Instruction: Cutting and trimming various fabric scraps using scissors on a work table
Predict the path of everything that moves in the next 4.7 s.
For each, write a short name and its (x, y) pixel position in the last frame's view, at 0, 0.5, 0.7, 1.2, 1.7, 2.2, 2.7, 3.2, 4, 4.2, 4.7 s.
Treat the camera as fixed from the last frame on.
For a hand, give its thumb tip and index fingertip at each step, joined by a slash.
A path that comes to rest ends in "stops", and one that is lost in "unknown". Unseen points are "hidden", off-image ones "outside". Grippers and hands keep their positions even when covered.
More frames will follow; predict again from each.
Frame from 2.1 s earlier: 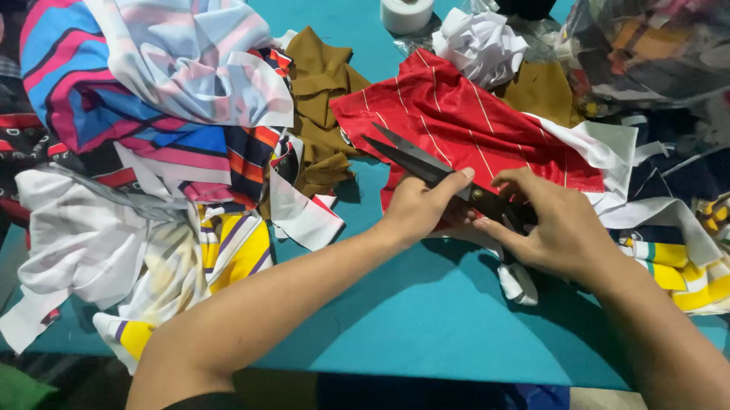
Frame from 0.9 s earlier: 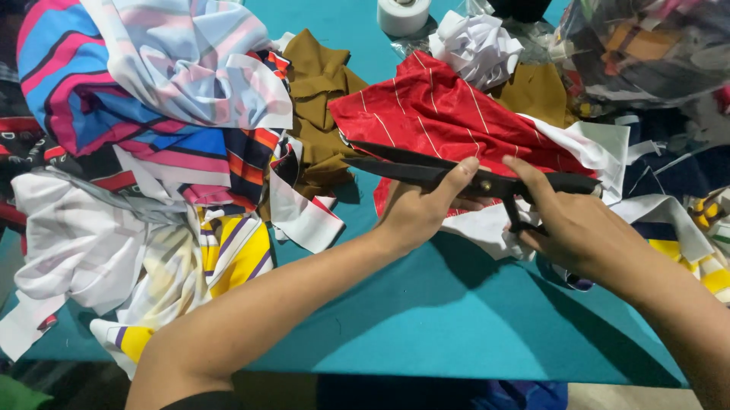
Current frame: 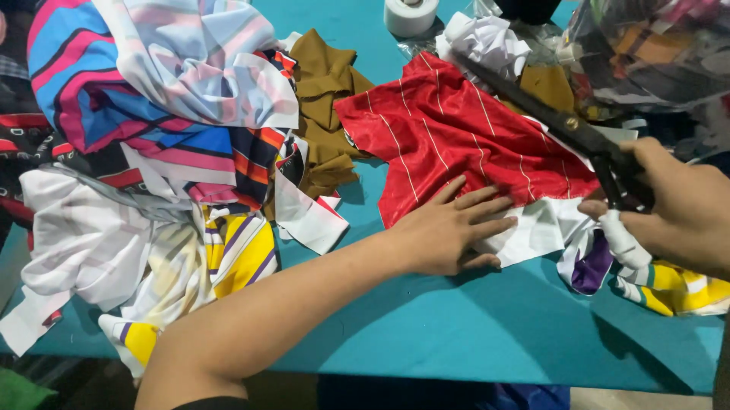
large black scissors: (567, 125) (537, 119) (515, 126) (569, 107) (523, 128) (542, 118) (536, 120) (527, 125) (511, 154) (482, 165) (268, 200)
red pinstriped fabric with white edge: (456, 142) (454, 137) (452, 138) (463, 149) (464, 138) (460, 132) (459, 130) (457, 125) (456, 138) stops
left hand: (498, 264)/(518, 221) (501, 263)/(519, 217) (500, 252)/(493, 227) (435, 204)/(400, 178) (452, 182)/(436, 146) (434, 171)/(460, 163) (438, 174)/(451, 128) (442, 177)/(463, 164) (354, 223)/(354, 178) (219, 291)/(194, 250) (213, 223)/(200, 204)
right hand: (581, 215)/(614, 158) (519, 207)/(543, 157) (507, 200)/(530, 168) (549, 180)/(584, 137) (507, 197)/(541, 153) (523, 187)/(561, 144) (520, 190)/(556, 148) (510, 200)/(537, 152) (517, 208)/(548, 161) (510, 237)/(517, 169) (310, 274)/(301, 211)

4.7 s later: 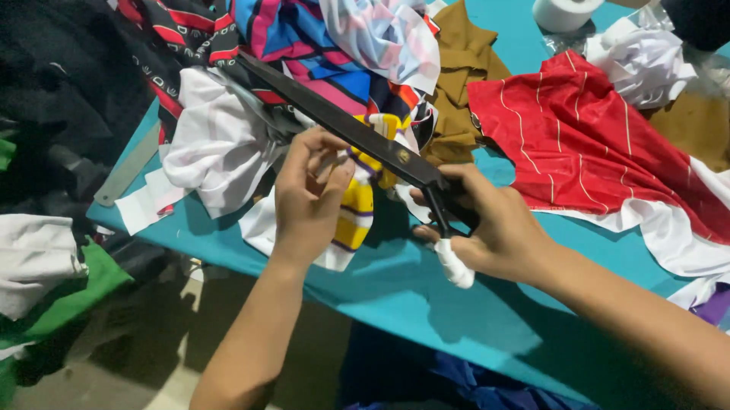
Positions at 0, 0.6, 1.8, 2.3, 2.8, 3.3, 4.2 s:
large black scissors: (401, 159) (503, 204) (712, 183) (701, 147) outside (693, 153) (710, 157)
red pinstriped fabric with white edge: (587, 148) (587, 148) (587, 148) (597, 147) (600, 157) (591, 153) (605, 147)
yellow, white and purple striped fabric: (340, 188) (349, 166) (350, 175) stops
left hand: (350, 166)/(342, 145) (391, 206)/(377, 206) (555, 65)/(504, 85) (547, 159)/(520, 164) (559, 202)/(561, 183) (548, 215)/(579, 187) (557, 186)/(588, 174)
right hand: (419, 241)/(430, 179) (510, 283)/(526, 229) (649, 259)/(711, 219) (643, 210)/(691, 181) (668, 207)/outside (642, 214)/(700, 183) (640, 223)/(703, 190)

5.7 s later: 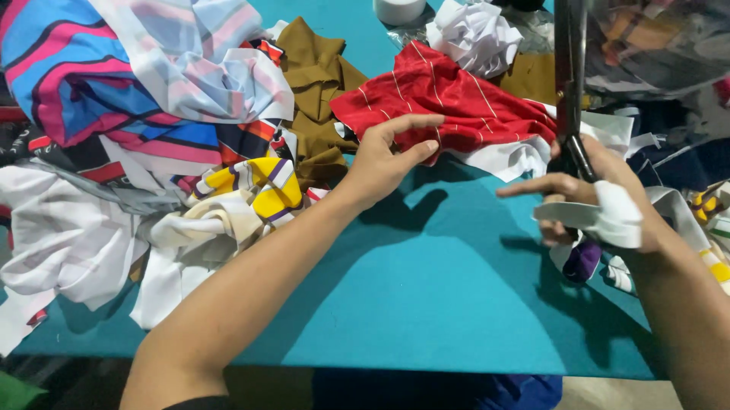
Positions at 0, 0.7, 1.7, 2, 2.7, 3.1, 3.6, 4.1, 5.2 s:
large black scissors: (569, 102) (500, 206) (463, 199) (460, 196) (448, 191) (589, 159) (584, 93) (586, 101) (612, 101)
red pinstriped fabric with white edge: (451, 108) (470, 117) (468, 113) (470, 113) (470, 114) (461, 113) (458, 116) (453, 149) (410, 208)
left hand: (435, 144)/(444, 122) (393, 113)/(387, 72) (398, 126)/(397, 72) (407, 126)/(402, 74) (387, 95)/(390, 67) (365, 103)/(376, 72) (371, 125)/(402, 105) (434, 163)/(431, 160) (379, 96)/(377, 83)
right hand: (559, 131)/(500, 196) (587, 239)/(575, 295) (533, 251)/(466, 225) (512, 256)/(457, 223) (466, 256)/(441, 217) (602, 237)/(585, 162) (567, 179)/(603, 147) (563, 171)/(606, 107) (569, 162)/(629, 108)

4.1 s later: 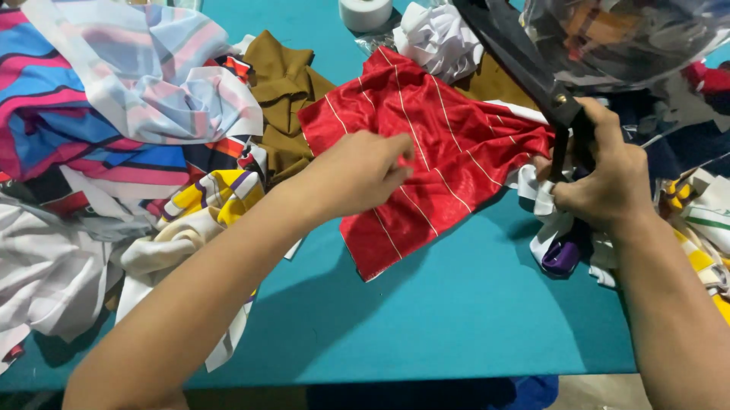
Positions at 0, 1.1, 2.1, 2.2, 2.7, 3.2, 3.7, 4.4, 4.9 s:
large black scissors: (555, 98) (577, 98) (556, 104) (546, 107) (541, 107) (509, 119) (534, 117) stops
red pinstriped fabric with white edge: (428, 154) (391, 215) (388, 180) (381, 179) (363, 179) (377, 184) (387, 187) (382, 180) (378, 175)
left hand: (406, 169)/(403, 166) (350, 105)/(347, 93) (412, 233)/(414, 228) (383, 241)/(379, 239) (430, 182)/(413, 190) (467, 175)/(468, 175) (513, 284)/(515, 286) (477, 237)/(478, 248) (471, 209)/(453, 205)
right hand: (539, 169)/(575, 103) (542, 160)/(594, 104) (519, 172)/(564, 114) (513, 177)/(554, 118) (514, 176)/(553, 116) (488, 200)/(507, 140) (501, 187)/(511, 146) (488, 186)/(504, 148) (480, 185)/(508, 142)

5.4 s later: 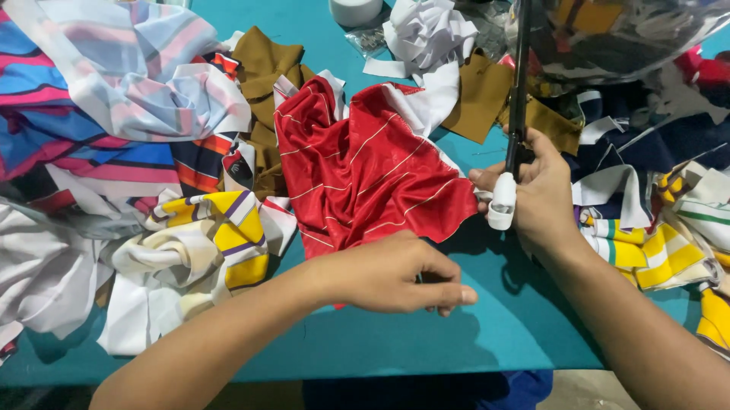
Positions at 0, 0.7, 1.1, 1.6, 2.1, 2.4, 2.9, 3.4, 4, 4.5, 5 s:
large black scissors: (518, 105) (515, 117) (547, 241) (527, 311) (513, 308) (508, 302) (508, 312) (519, 327) (542, 309) (536, 304) (529, 308)
left hand: (470, 293)/(448, 314) (450, 232)/(446, 221) (461, 244)/(463, 219) (464, 209)/(462, 201) (459, 227)/(471, 223) (465, 231)/(476, 228) (462, 234)/(484, 232) (465, 252)/(466, 237) (473, 242)/(476, 225) (456, 243)/(486, 238) (456, 245)/(483, 244)
right hand: (468, 174)/(502, 132) (525, 177)/(504, 152) (597, 324)/(531, 258) (595, 376)/(529, 317) (567, 379)/(514, 328) (546, 372)/(504, 313) (538, 377)/(508, 319) (560, 400)/(510, 341) (606, 377)/(538, 326) (586, 369)/(543, 319) (564, 370)/(540, 331)

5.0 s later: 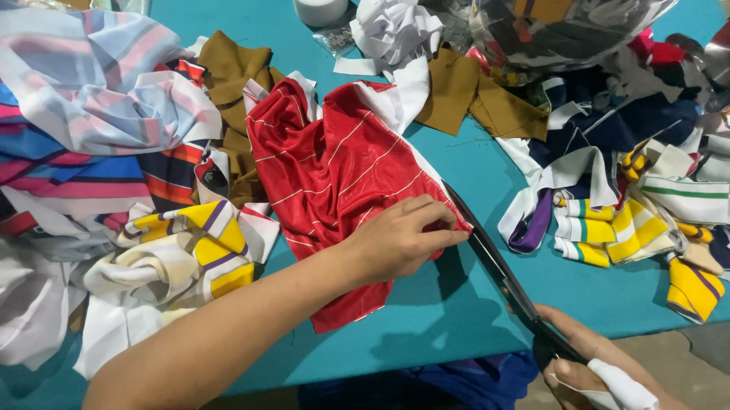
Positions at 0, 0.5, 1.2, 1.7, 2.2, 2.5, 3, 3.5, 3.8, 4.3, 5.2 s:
large black scissors: (513, 292) (511, 294) (513, 295) (518, 297) (521, 296) (521, 298) (526, 294) (524, 294) (523, 294) (522, 294) (530, 291)
left hand: (439, 236)/(464, 233) (440, 238)/(464, 236) (446, 246)/(467, 243) (449, 231)/(469, 172) (452, 237)/(469, 153) (471, 235)/(453, 199) (445, 264)/(468, 236) (449, 264)/(466, 235) (446, 264)/(469, 236) (444, 266)/(470, 243) (445, 269)/(471, 244)
right hand: (550, 348)/(526, 313) (541, 352)/(518, 310) (540, 353)/(524, 312) (549, 355)/(525, 314) (548, 363)/(533, 314) (544, 360)/(533, 315) (558, 356)/(536, 317) (552, 355)/(532, 313) (552, 358)/(538, 310) (548, 356)/(531, 312) (549, 356)/(540, 305)

